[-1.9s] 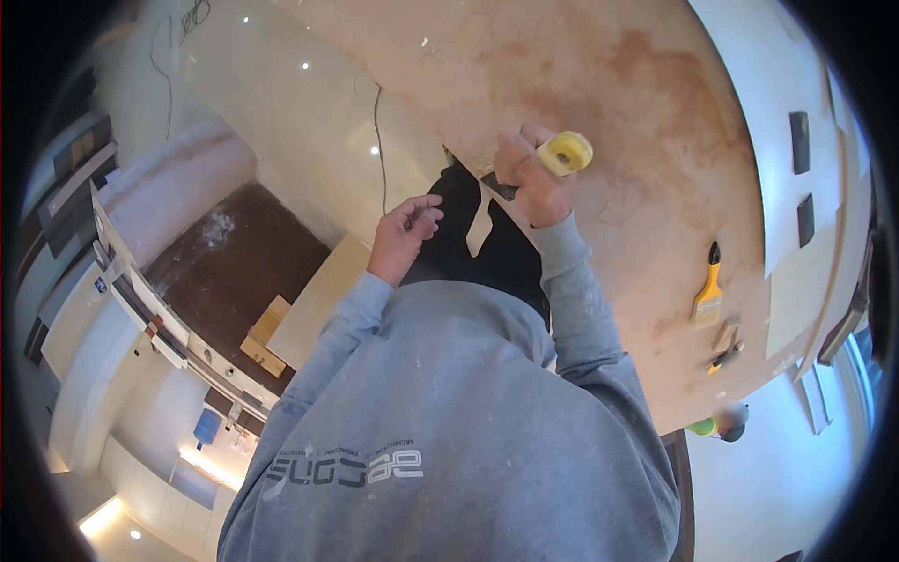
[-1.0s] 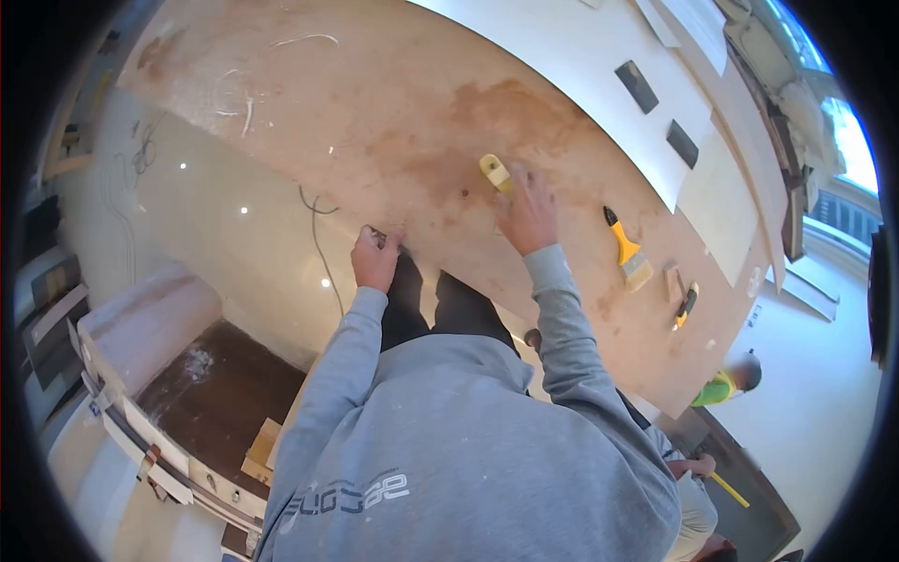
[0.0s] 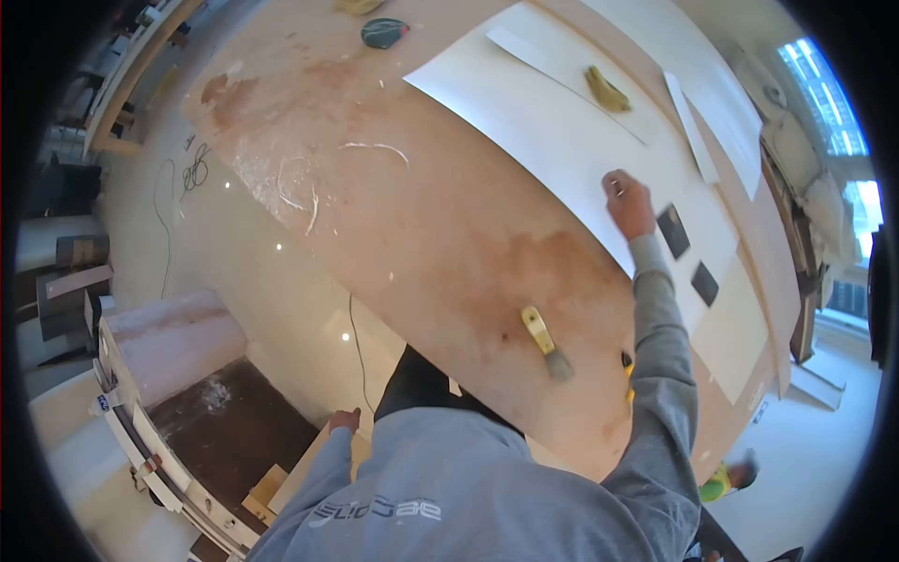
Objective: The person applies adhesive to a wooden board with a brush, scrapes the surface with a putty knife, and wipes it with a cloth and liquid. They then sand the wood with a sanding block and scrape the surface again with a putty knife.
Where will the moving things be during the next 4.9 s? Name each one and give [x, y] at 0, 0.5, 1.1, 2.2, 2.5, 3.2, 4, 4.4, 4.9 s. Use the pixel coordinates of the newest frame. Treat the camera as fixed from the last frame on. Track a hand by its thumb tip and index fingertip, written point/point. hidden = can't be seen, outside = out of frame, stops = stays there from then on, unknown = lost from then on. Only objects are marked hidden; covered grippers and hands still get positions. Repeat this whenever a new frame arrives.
yellow cloth: [607, 90] [603, 84] [462, 297] [273, 475] [218, 439] [351, 411] [333, 479] [493, 469] [537, 480]
clear bottle with black cap: hidden hidden hidden outside outside outside [219, 550] [372, 494] [433, 421]
left hand: [359, 408]/[355, 422] [357, 350]/[361, 356] [391, 470]/[397, 470] [267, 511]/[268, 507] [230, 539]/[231, 538] [223, 554]/outside [221, 536]/[212, 540] [387, 483]/[369, 464] [430, 402]/[415, 377]
right hand: [610, 182]/[609, 181] [606, 87]/[608, 80] [465, 312]/[457, 303] [256, 479]/[257, 471] [207, 444]/[213, 445] [325, 404]/[321, 401] [322, 484]/[318, 476] [489, 478]/[491, 464] [537, 482]/[543, 473]

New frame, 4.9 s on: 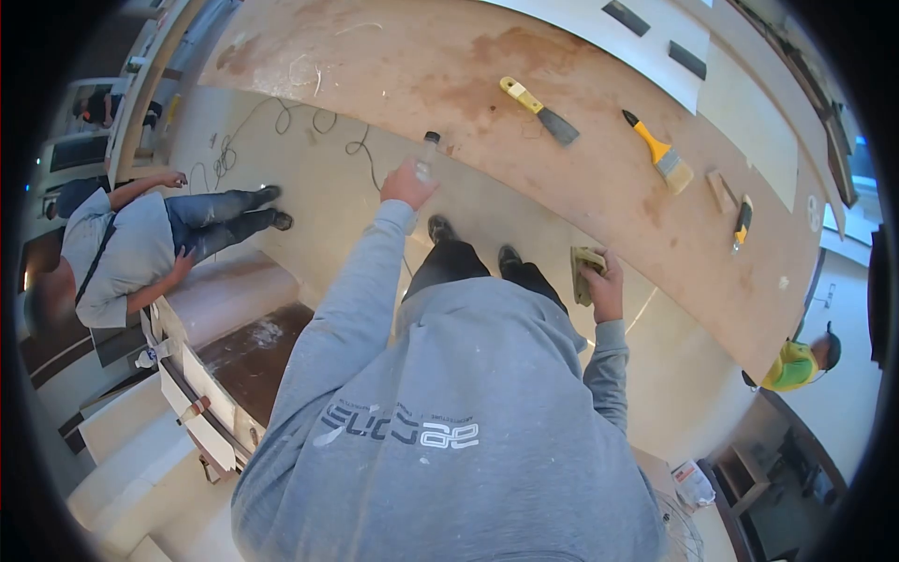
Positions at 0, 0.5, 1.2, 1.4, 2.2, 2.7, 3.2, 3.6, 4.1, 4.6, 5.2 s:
yellow cloth: [584, 273] [466, 136] [435, 134] [461, 146] [473, 150] [444, 148] [440, 147] [427, 128] [452, 141] [426, 134] [452, 158]
clear bottle with black cap: [424, 162] [392, 156] [351, 184] [347, 189] [337, 235] [293, 235] [296, 230] [296, 242] [317, 253] [346, 255] [318, 259]
left hand: [436, 183]/[417, 162] [403, 179]/[391, 156] [365, 194]/[351, 184] [368, 193]/[350, 187] [368, 231]/[345, 230] [324, 230]/[301, 224] [323, 231]/[307, 220] [323, 240]/[305, 232] [343, 246]/[325, 242] [369, 243]/[349, 241] [334, 246]/[316, 244]
right hand: [583, 265]/[586, 253] [468, 144]/[467, 124] [430, 156]/[409, 128] [464, 169]/[435, 144] [470, 170]/[443, 148] [437, 168]/[417, 141] [436, 170]/[419, 141] [435, 128]/[425, 114] [460, 153]/[445, 131] [435, 146]/[426, 139] [445, 150]/[439, 140]

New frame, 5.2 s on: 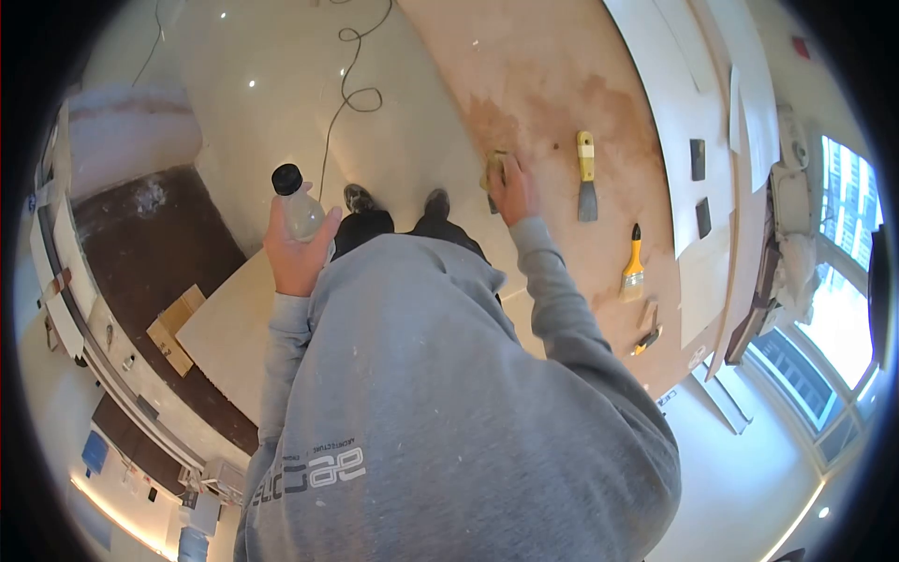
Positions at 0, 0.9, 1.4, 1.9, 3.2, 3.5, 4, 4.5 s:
yellow cloth: [496, 170] [492, 130] [502, 138] [501, 166] [486, 131] [485, 127] [489, 132] [492, 156]
clear bottle with black cap: [301, 207] [281, 181] [300, 190] [356, 188] [354, 189] [335, 188] [340, 188] [348, 196]
left hand: [336, 208]/[308, 186] [313, 193]/[295, 161] [331, 199]/[311, 168] [394, 194]/[368, 170] [384, 208]/[363, 168] [370, 206]/[345, 178] [374, 202]/[350, 175] [385, 207]/[361, 177]
right hand: [495, 157]/[498, 144] [492, 128]/[498, 124] [497, 126]/[508, 124] [500, 156]/[507, 152] [487, 136]/[490, 135] [484, 130]/[486, 125] [487, 144]/[488, 139] [483, 158]/[486, 153]

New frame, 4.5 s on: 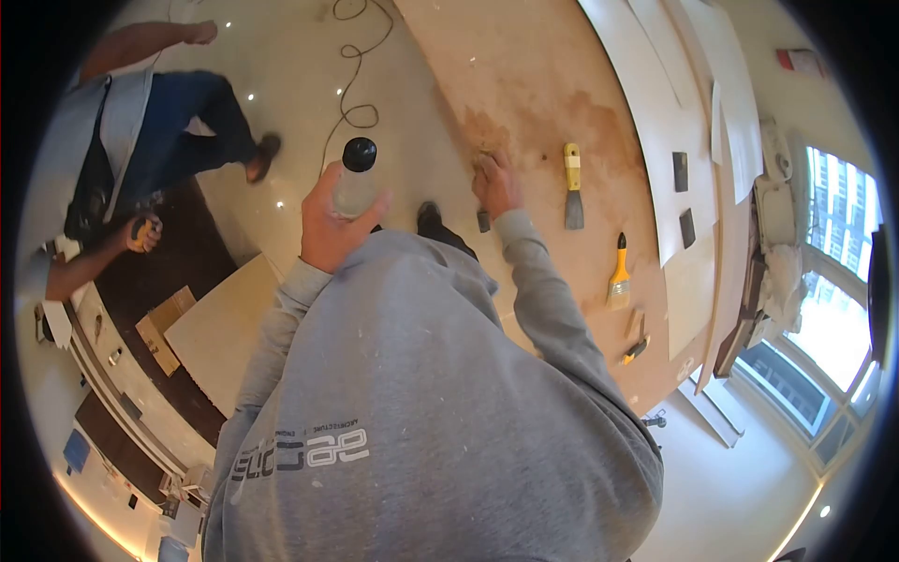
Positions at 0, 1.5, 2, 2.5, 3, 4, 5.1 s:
yellow cloth: [485, 163] [488, 166] [489, 141] [493, 170] [492, 151] [492, 133] [530, 161]
clear bottle with black cap: [354, 183] [354, 186] [376, 188] [370, 196] [361, 192] [367, 181] [366, 177]
left hand: [387, 195]/[367, 166] [390, 193]/[367, 170] [407, 205]/[389, 176] [402, 206]/[381, 182] [395, 207]/[374, 177] [401, 197]/[380, 163] [395, 194]/[378, 163]
right hand: [476, 165]/[479, 161] [482, 165]/[481, 158] [480, 139]/[478, 135] [483, 167]/[481, 158] [482, 149]/[479, 142] [482, 138]/[482, 136] [503, 169]/[505, 158]

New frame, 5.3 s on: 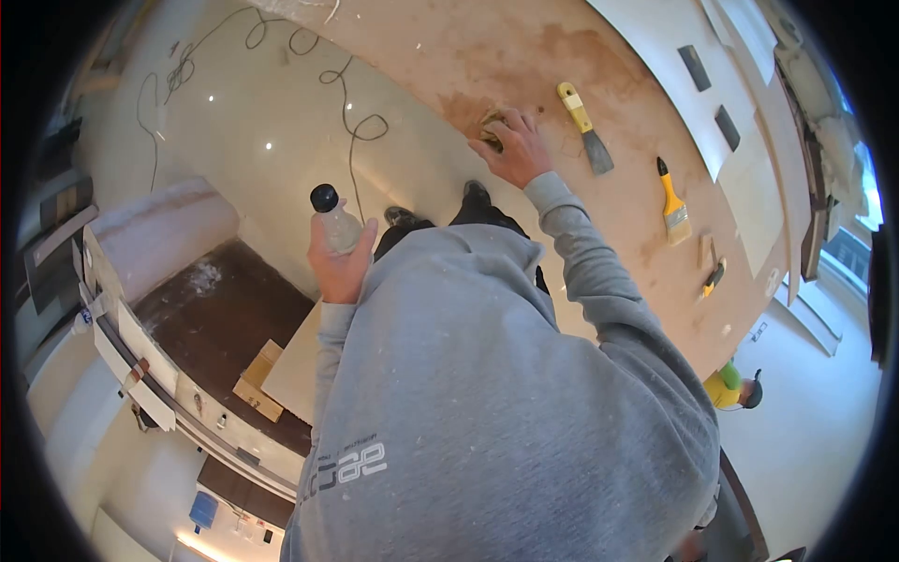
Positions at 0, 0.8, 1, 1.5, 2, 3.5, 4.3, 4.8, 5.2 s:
yellow cloth: [493, 129] [481, 144] [481, 144] [481, 144] [481, 144] [489, 139] [483, 128] [456, 116] [458, 116]
clear bottle with black cap: [337, 223] [312, 240] [312, 242] [329, 235] [329, 239] [402, 230] [402, 243] [388, 243] [372, 240]
left hand: [372, 222]/[343, 203] [343, 236]/[315, 221] [345, 239]/[317, 222] [362, 234]/[335, 214] [361, 238]/[333, 219] [431, 222]/[403, 207] [431, 234]/[401, 220] [416, 233]/[390, 226] [403, 232]/[377, 226]
right hand: [492, 143]/[489, 130] [485, 98]/[489, 93] [487, 80]/[494, 77] [472, 134]/[469, 126] [498, 79]/[504, 76] [486, 140]/[497, 141] [482, 128]/[490, 127] [466, 116]/[478, 117] [470, 116]/[483, 120]

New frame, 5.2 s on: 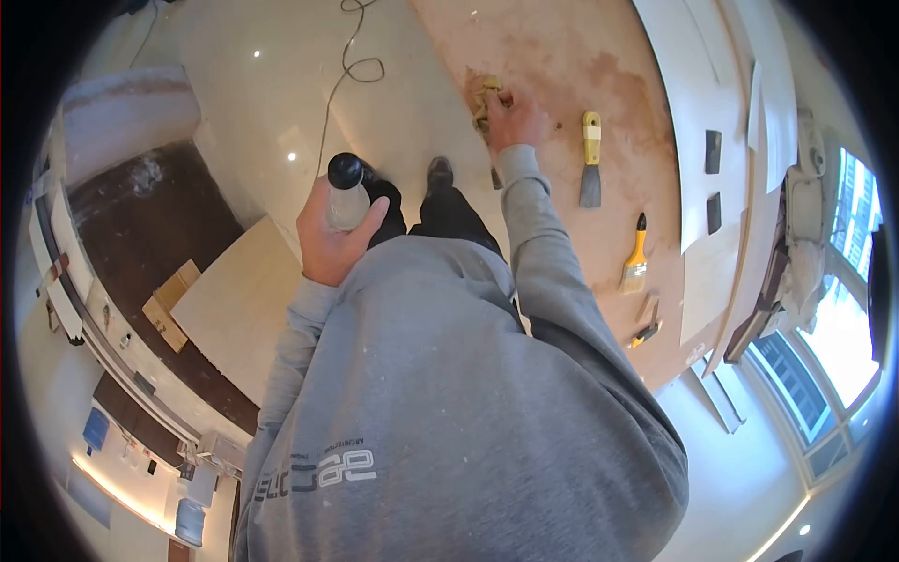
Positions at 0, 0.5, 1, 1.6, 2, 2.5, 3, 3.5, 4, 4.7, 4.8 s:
yellow cloth: [485, 100] [485, 130] [560, 84] [513, 146] [506, 147] [495, 107] [493, 109] [492, 101] [500, 93] [500, 94] [502, 106]
clear bottle with black cap: [347, 197] [340, 188] [327, 184] [335, 184] [314, 181] [317, 176] [323, 181] [317, 180] [344, 193] [377, 208] [383, 211]
left hand: [385, 200]/[358, 184] [375, 193]/[350, 161] [364, 190]/[336, 178] [370, 192]/[348, 159] [346, 187]/[323, 159] [348, 183]/[330, 152] [342, 194]/[330, 153] [341, 195]/[325, 158] [374, 206]/[352, 172] [406, 217]/[387, 184] [411, 220]/[390, 186]
right hand: [490, 103]/[501, 112] [482, 116]/[494, 121] [575, 73]/[584, 74] [508, 151]/[513, 140] [491, 142]/[496, 134] [488, 102]/[494, 107] [487, 111]/[494, 119] [481, 108]/[489, 111] [495, 103]/[500, 102] [492, 96]/[500, 98] [499, 110]/[505, 110]

